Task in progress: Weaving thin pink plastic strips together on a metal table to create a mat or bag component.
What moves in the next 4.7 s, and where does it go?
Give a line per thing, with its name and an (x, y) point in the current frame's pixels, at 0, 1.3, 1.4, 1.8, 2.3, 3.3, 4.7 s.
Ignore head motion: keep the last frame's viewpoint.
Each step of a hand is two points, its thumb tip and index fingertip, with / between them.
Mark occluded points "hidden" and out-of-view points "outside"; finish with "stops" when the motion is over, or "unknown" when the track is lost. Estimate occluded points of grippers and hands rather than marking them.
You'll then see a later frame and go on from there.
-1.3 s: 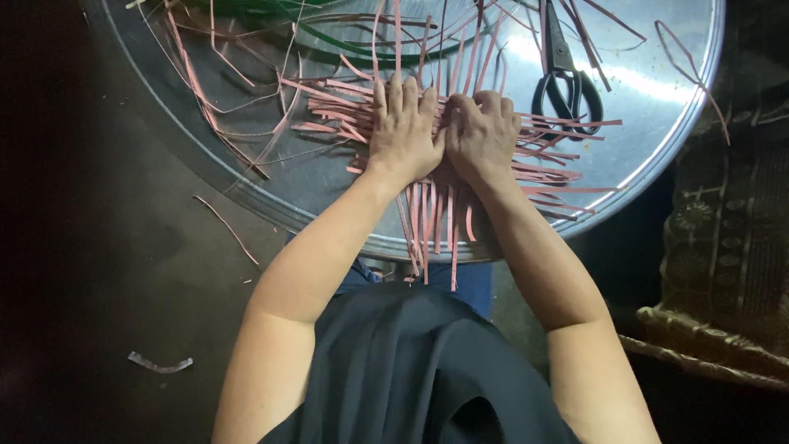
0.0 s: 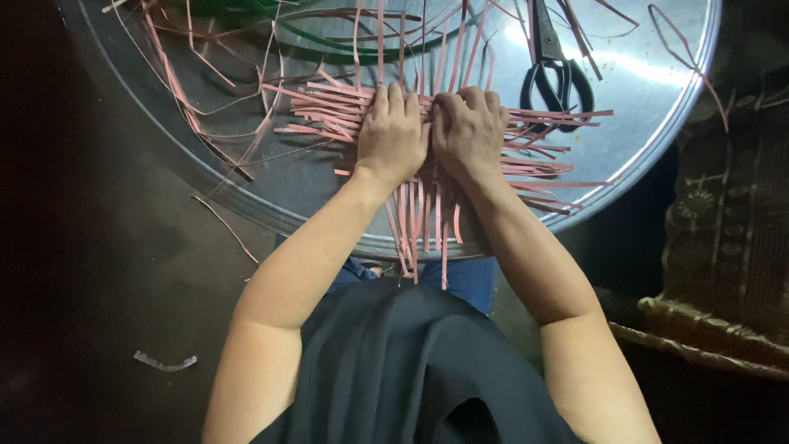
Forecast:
pink woven plastic strip mat: (427, 136) (412, 132) (412, 133) (419, 135) (401, 138) (398, 133) (411, 137)
left hand: (428, 129)/(411, 95) (377, 124)/(365, 79) (374, 118)/(362, 52) (445, 196)/(411, 153) (406, 181)/(389, 160) (390, 154)/(356, 141) (391, 149)/(376, 147)
right hand: (436, 109)/(439, 104) (428, 111)/(439, 97) (428, 110)/(438, 95) (434, 113)/(446, 104) (393, 106)/(374, 94) (381, 109)/(372, 91) (418, 122)/(430, 76)

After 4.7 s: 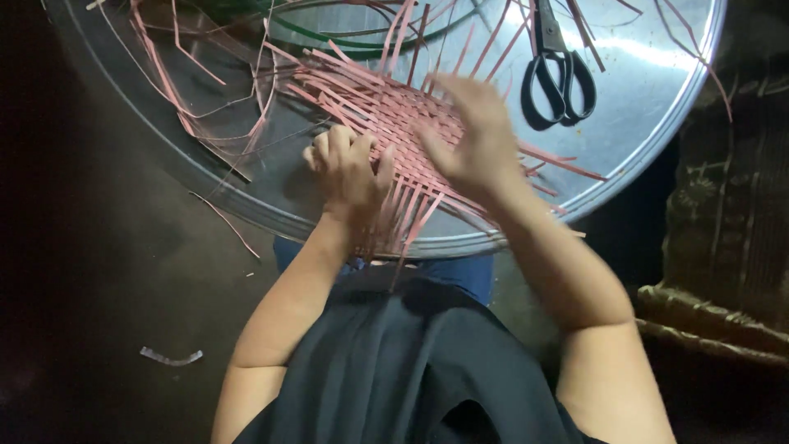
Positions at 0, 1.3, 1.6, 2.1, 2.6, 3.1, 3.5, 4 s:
pink woven plastic strip mat: (408, 136) (441, 134) (441, 133) (451, 137) (452, 133) (440, 130) stops
left hand: (388, 148)/(373, 146) (442, 127)/(446, 85) (443, 125)/(449, 86) (442, 131)/(476, 101) (493, 117)/(517, 102) (497, 113)/(489, 101) stops
right hand: (414, 123)/(425, 75) (456, 119)/(458, 92) (456, 120)/(459, 93) (460, 177)/(501, 137) (457, 173)/(492, 142) (449, 174)/(480, 141) (468, 174)/(493, 145) (472, 180)/(477, 144)

